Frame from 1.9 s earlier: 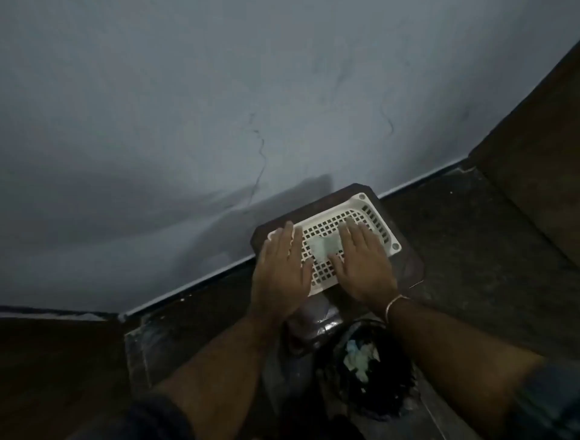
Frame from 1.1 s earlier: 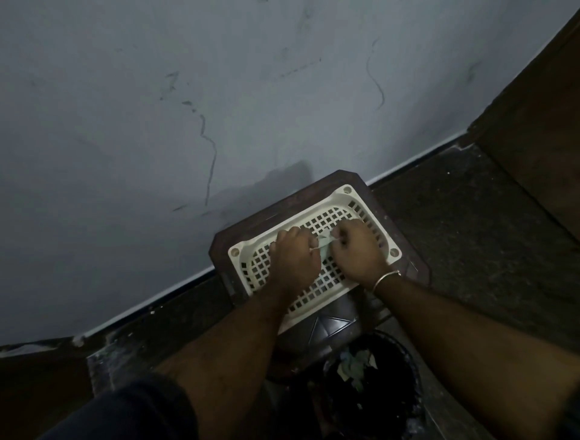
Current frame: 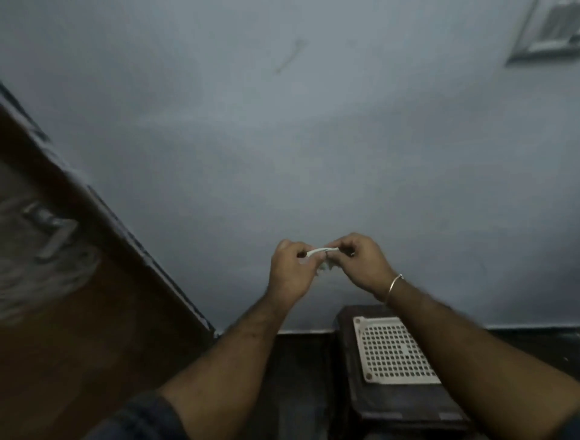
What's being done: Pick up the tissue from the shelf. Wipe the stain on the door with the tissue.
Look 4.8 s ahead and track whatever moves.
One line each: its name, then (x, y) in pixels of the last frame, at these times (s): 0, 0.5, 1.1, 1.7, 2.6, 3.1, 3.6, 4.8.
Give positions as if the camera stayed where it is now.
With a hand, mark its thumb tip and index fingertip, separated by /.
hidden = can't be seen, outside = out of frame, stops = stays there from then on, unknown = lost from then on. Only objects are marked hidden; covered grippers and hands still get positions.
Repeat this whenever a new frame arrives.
pale green tissue: (324, 256) (150, 239) outside outside outside outside outside outside
left hand: (323, 254)/(318, 255) (149, 239)/(147, 237) outside outside outside outside outside outside
right hand: (328, 255)/(325, 253) (155, 238)/(147, 241) outside outside outside outside outside outside

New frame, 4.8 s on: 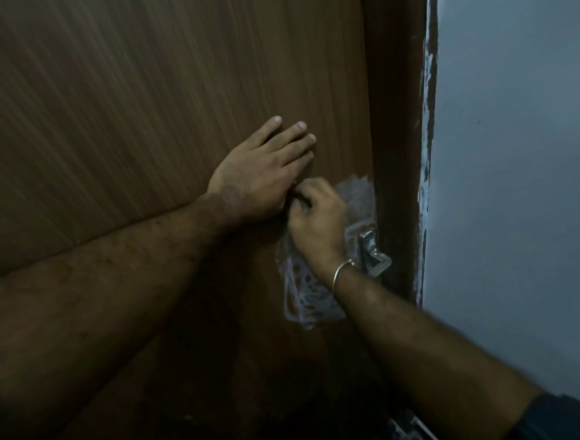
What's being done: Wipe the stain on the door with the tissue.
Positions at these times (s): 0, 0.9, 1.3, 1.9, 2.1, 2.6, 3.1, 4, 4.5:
pale green tissue: (295, 192) (282, 219) (284, 254) (276, 222) (281, 251) (278, 246) (282, 288) (294, 322) (294, 306)
left hand: (294, 181)/(303, 147) (267, 211)/(284, 171) (262, 213)/(282, 173) (270, 217)/(280, 177) (269, 223)/(280, 185) (271, 246)/(278, 210) (270, 253)/(278, 217) (275, 270)/(283, 235) (277, 271)/(284, 237)
right hand: (296, 199)/(288, 194) (281, 220)/(278, 211) (283, 252)/(280, 248) (281, 235)/(276, 226) (285, 258)/(280, 250) (286, 261)/(278, 252) (288, 298)/(281, 291) (299, 325)/(293, 322) (300, 310)/(294, 306)

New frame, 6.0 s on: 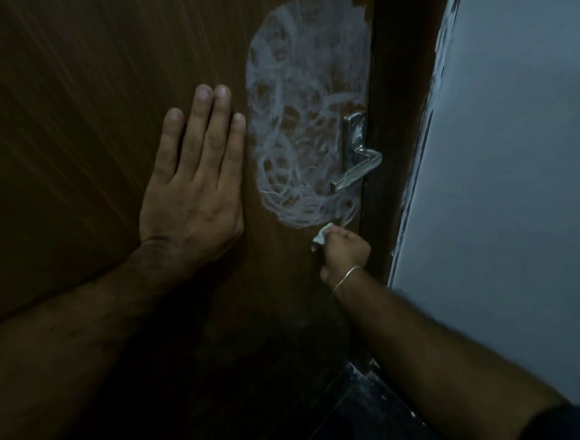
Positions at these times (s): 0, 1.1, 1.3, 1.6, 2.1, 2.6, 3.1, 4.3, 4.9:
pale green tissue: (322, 236) (348, 223) (340, 230) (338, 226) (333, 231) (278, 221) (312, 208) (313, 226) (330, 241)
left hand: (235, 166)/(229, 103) (235, 170)/(230, 107) (234, 170)/(229, 104) (236, 170)/(232, 105) (233, 173)/(228, 110) (251, 180)/(265, 171) (315, 180)/(287, 164) (313, 253)/(300, 207) (328, 250)/(314, 226)
right hand: (326, 231)/(329, 224) (351, 220)/(353, 215) (347, 222)/(347, 217) (341, 222)/(342, 218) (333, 226)/(334, 222) (282, 217)/(274, 214) (344, 212)/(337, 197) (352, 243)/(339, 216) (344, 249)/(340, 211)

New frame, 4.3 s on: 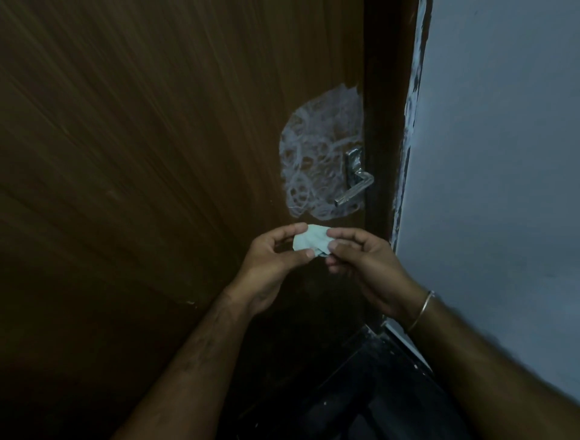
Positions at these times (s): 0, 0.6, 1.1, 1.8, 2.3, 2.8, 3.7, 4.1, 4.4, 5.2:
pale green tissue: (314, 239) (321, 248) (317, 212) (287, 117) (310, 98) (343, 75) (328, 78) (276, 126) (271, 142) (287, 199)
left hand: (313, 254)/(308, 228) (319, 253)/(314, 240) (302, 202)/(301, 195) (266, 137)/(268, 92) (265, 112)/(271, 87) (270, 118)/(280, 78) (267, 117)/(278, 75) (258, 119)/(275, 77) (255, 122)/(274, 77) (263, 117)/(277, 79)
right hand: (332, 249)/(328, 234) (328, 252)/(328, 232) (322, 210)/(324, 203) (289, 115)/(288, 102) (317, 94)/(313, 82) (343, 86)/(340, 72) (332, 96)/(323, 81) (283, 134)/(275, 125) (281, 143)/(273, 136) (291, 194)/(287, 188)

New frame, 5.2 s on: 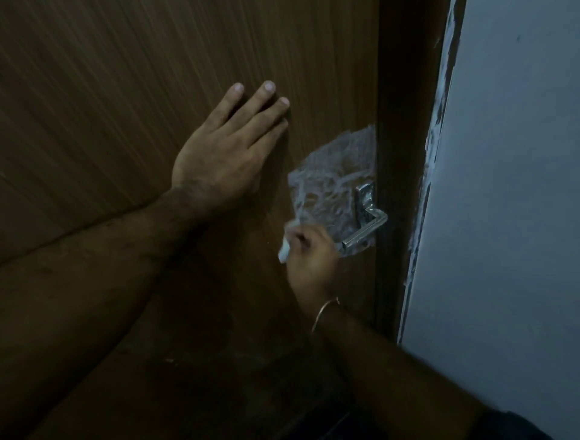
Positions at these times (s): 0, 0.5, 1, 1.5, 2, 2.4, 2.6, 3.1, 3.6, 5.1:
pale green tissue: (287, 243) (276, 240) (291, 252) (328, 263) (326, 260) (364, 244) (357, 247) (312, 253) (290, 224) (355, 128)
left hand: (259, 153)/(277, 111) (262, 158)/(278, 109) (273, 202)/(266, 159) (278, 214)/(269, 173) (278, 216)/(269, 177) (279, 220)/(272, 181) (278, 219)/(270, 181) (278, 224)/(273, 183) (272, 230)/(273, 182) (263, 232)/(265, 173)
right hand: (292, 237)/(288, 230) (284, 239)/(279, 231) (299, 249)/(296, 242) (332, 262)/(334, 255) (336, 259)/(338, 252) (368, 242)/(370, 236) (363, 246)/(367, 238) (313, 254)/(320, 248) (292, 230)/(289, 219) (359, 127)/(362, 113)

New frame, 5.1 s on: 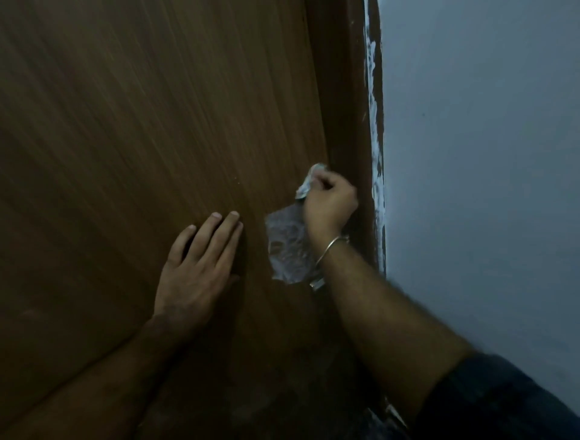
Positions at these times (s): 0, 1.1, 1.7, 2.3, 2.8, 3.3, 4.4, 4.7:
pale green tissue: (309, 181) (289, 193) (246, 273) (254, 324) (250, 341) (262, 312) (324, 186) (322, 187)
left hand: (230, 280)/(229, 226) (231, 282)/(231, 228) (249, 273)/(251, 265) (236, 316)/(237, 307) (243, 335)/(250, 323) (238, 314)/(251, 307) (268, 209)/(279, 166) (262, 204)/(275, 160)
right hand: (312, 181)/(314, 169) (296, 200)/(286, 191) (269, 278)/(281, 247) (260, 316)/(272, 298) (253, 354)/(252, 332) (275, 317)/(267, 304) (328, 193)/(324, 185) (321, 196)/(319, 181)

